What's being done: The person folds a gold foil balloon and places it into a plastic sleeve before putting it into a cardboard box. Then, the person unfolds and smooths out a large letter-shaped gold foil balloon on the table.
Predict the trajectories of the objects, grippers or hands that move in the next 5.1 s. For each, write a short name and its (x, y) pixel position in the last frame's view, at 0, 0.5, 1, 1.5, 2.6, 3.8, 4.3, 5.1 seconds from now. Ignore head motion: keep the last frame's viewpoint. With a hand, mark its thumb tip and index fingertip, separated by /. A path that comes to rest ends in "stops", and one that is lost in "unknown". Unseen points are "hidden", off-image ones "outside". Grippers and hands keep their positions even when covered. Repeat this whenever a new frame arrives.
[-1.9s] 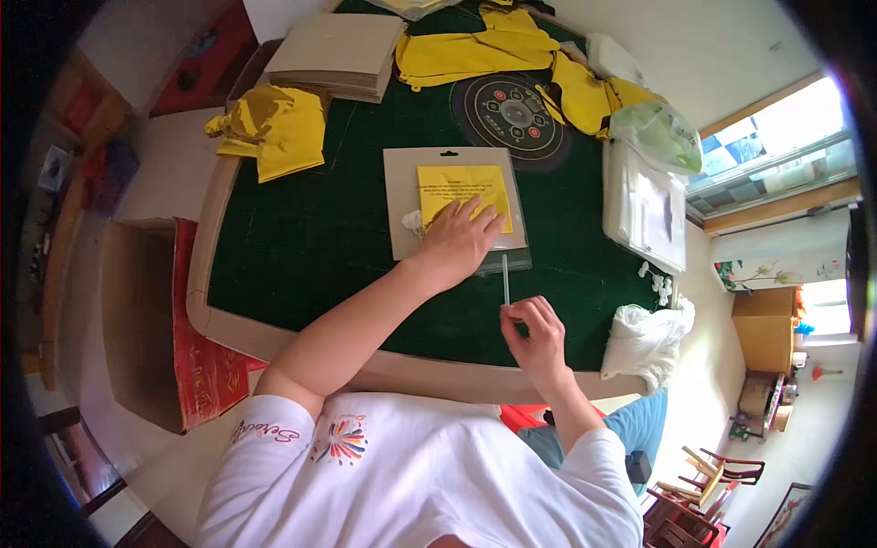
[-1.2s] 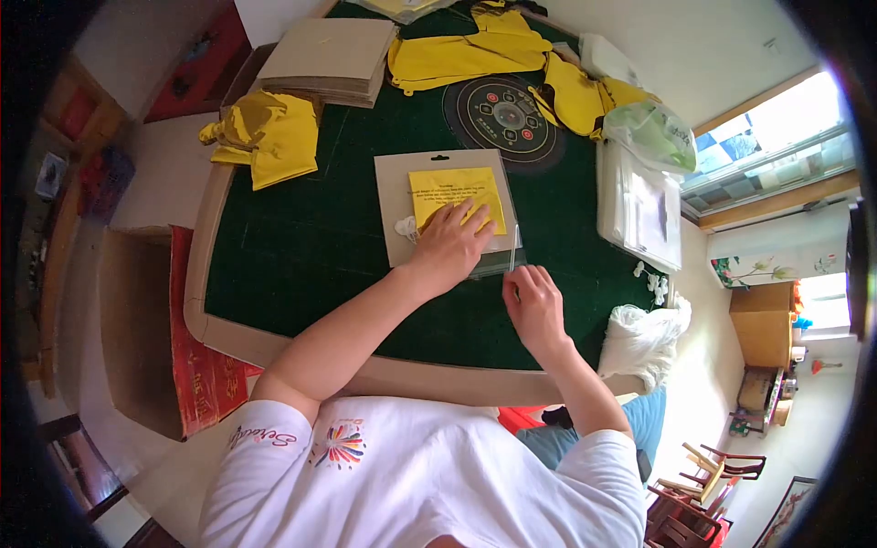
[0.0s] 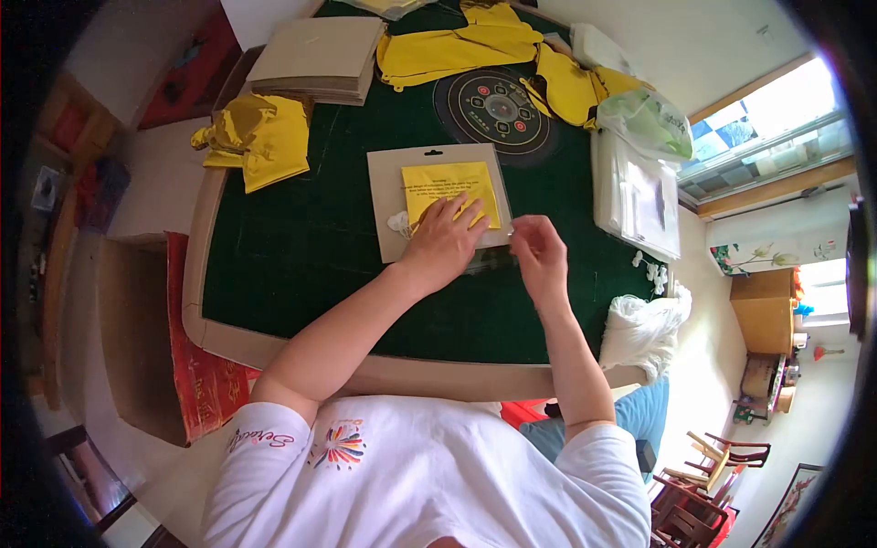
clear plastic sleeve with card and folded gold balloon: (440, 203) (436, 203) (440, 203) (438, 203) (439, 201) (442, 180) (439, 189) (439, 190)
thin adhesive backing strip: hidden hidden hidden hidden (440, 268) (313, 182) hidden hidden
left hand: (469, 239)/(483, 217) (468, 245)/(484, 217) (387, 178)/(379, 141) (386, 183)/(381, 141) (506, 264)/(508, 256) (205, 139)/(207, 134) (182, 171)/(186, 162) (192, 170)/(190, 161)
right hand: (523, 230)/(522, 221) (507, 204)/(504, 183) (494, 199)/(497, 174) (492, 198)/(491, 170) (512, 234)/(511, 242) stops

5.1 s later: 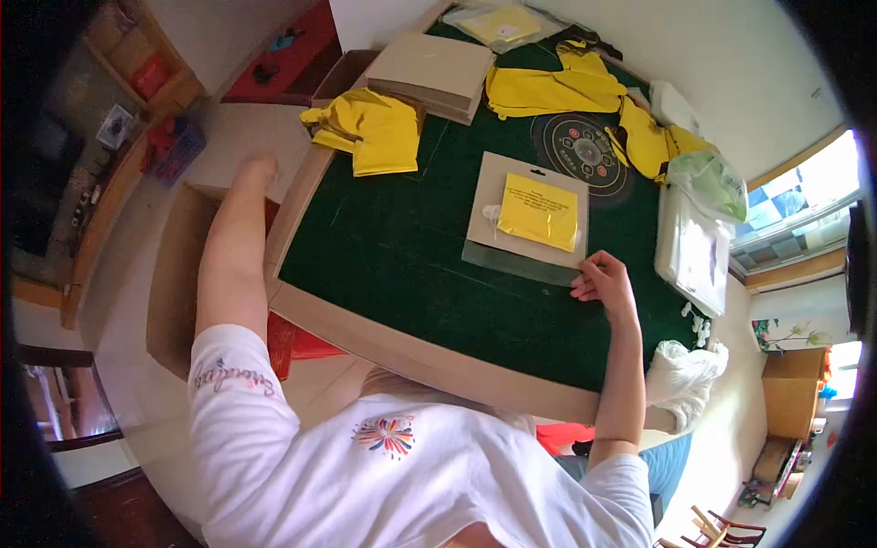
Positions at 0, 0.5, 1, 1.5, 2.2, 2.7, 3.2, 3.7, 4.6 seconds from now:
left hand: (292, 145)/(290, 136) (295, 141)/(299, 138) (266, 191)/(260, 180) (269, 183)/(264, 174) (274, 135)/(273, 133) (482, 257)/(508, 224) (485, 238)/(489, 232) (475, 257)/(480, 251) (471, 253)/(466, 251)
right hand: (584, 261)/(583, 267) (583, 260)/(582, 267) (582, 259)/(583, 267) (582, 259)/(583, 267) (583, 259)/(582, 266) (605, 257)/(602, 266) (581, 287)/(583, 252) (576, 290)/(569, 270) (583, 277)/(587, 276)

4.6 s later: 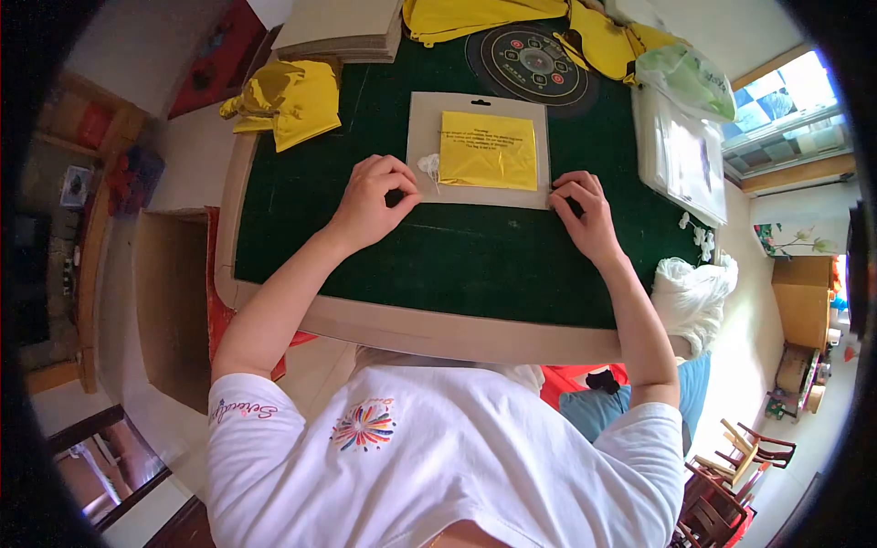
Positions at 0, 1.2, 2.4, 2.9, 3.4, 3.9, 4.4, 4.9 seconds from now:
left hand: (415, 199)/(408, 199) (417, 196)/(408, 195) (415, 194)/(404, 195) (413, 187)/(396, 193) (465, 232)/(477, 198) (485, 220)/(482, 169) unknown
right hand: (554, 200)/(559, 198) (549, 194)/(558, 195) (504, 225)/(490, 188) (504, 225)/(491, 189) (504, 226)/(491, 190) (506, 225)/(495, 188) (557, 170)/(564, 141) (534, 140)/(532, 153)

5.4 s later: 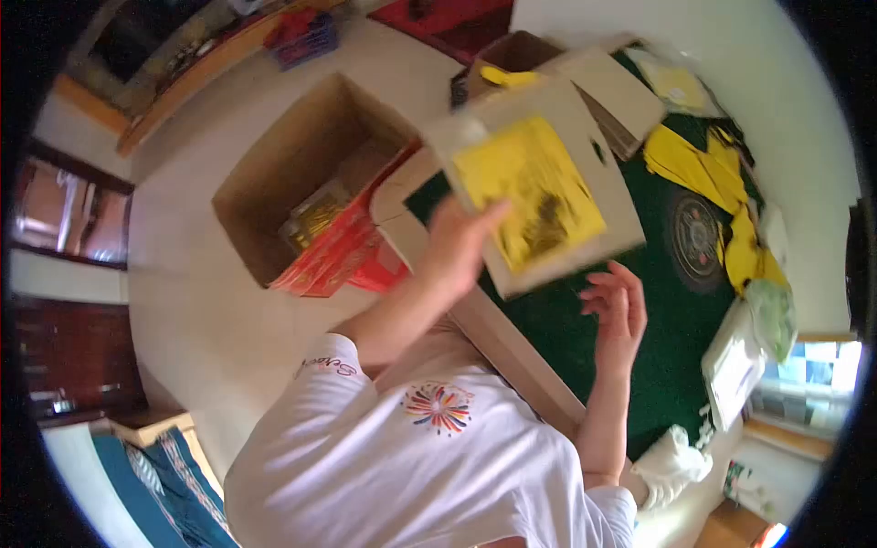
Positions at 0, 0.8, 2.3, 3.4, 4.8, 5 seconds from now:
clear plastic sleeve with card and folded gold balloon: (534, 185) (316, 224) stops
folded bundle of gold foil balloons: (510, 78) (510, 78) (510, 78) (510, 78) (593, 103) (599, 105)
left hand: (504, 202)/(499, 180) (338, 215)/(339, 199) (582, 217)/(589, 200) (563, 177)/(575, 158) (546, 137)/(557, 140) (554, 141)/(559, 133)
right hand: (616, 286)/(608, 270) (612, 283)/(606, 277) (627, 310)/(625, 298) (623, 272)/(620, 259) (576, 190)/(584, 183) (599, 160)/(611, 168)

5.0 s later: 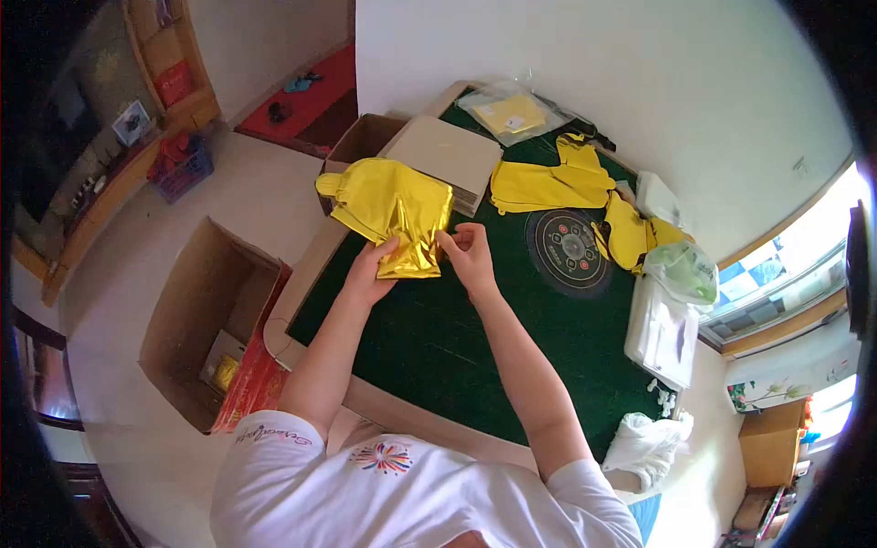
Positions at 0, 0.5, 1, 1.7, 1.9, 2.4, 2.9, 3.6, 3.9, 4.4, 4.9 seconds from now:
folded bundle of gold foil balloons: (392, 214) (403, 235) (400, 243) (369, 214) (361, 222) (403, 236) (319, 176) (377, 194) (288, 110) (375, 201) (307, 135)
gold foil letter A balloon: hidden (416, 210) (415, 228) (462, 219) (478, 246) (537, 281) (596, 289) (584, 312) (581, 311) (577, 308) (571, 314)
left hand: (392, 236)/(398, 224) (404, 249)/(407, 232) (407, 257)/(413, 246) (367, 215)/(366, 202) (352, 219)/(356, 211) (386, 232)/(387, 223) (296, 176)/(296, 170) (368, 195)/(358, 197) (287, 107)/(280, 107) (371, 206)/(363, 205) (297, 125)/(292, 121)
right hand: (439, 235)/(454, 236) (463, 241)/(459, 234) (458, 248)/(457, 232) (452, 244)/(446, 238) (465, 260)/(469, 244) (540, 300)/(550, 283) (647, 337)/(658, 329) (626, 344)/(632, 337) (624, 343)/(630, 335) (620, 342)/(627, 334) (616, 345)/(622, 336)

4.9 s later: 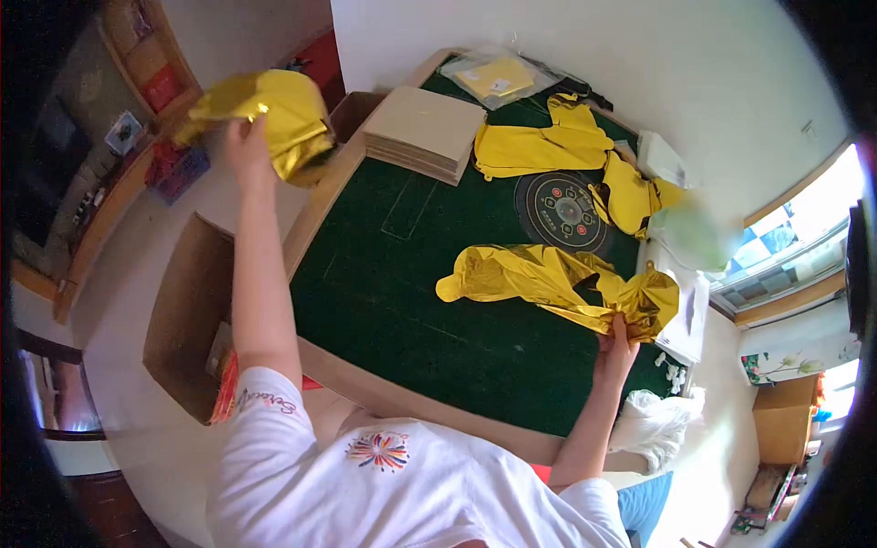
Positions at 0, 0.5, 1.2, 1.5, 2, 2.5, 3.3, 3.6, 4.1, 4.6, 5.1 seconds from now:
folded bundle of gold foil balloons: (271, 121) (351, 187) (350, 179) (383, 207) (375, 204) (361, 168) (369, 196) stops
gold foil letter A balloon: (567, 284) (560, 286) (557, 289) (555, 289) (563, 291) (566, 290) (535, 306) (545, 310) (541, 309) stops
left hand: (260, 113)/(257, 109) (359, 209)/(349, 197) (361, 213)/(371, 175) (443, 241)/(445, 198) (393, 256)/(410, 210) (342, 206)/(362, 173) (466, 265)/(489, 239) (538, 299)/(538, 261) (544, 306)/(559, 271) (548, 279)/(561, 244) (551, 269)/(560, 239)
right hand: (617, 318)/(624, 307) (612, 316)/(617, 308) (609, 316)/(616, 310) (606, 318)/(614, 309) (615, 320)/(621, 312) (617, 320)/(624, 311) (634, 327)/(665, 323) (626, 291)/(626, 269) (569, 264)/(572, 238) (570, 255)/(576, 232) (590, 224)/(596, 210)

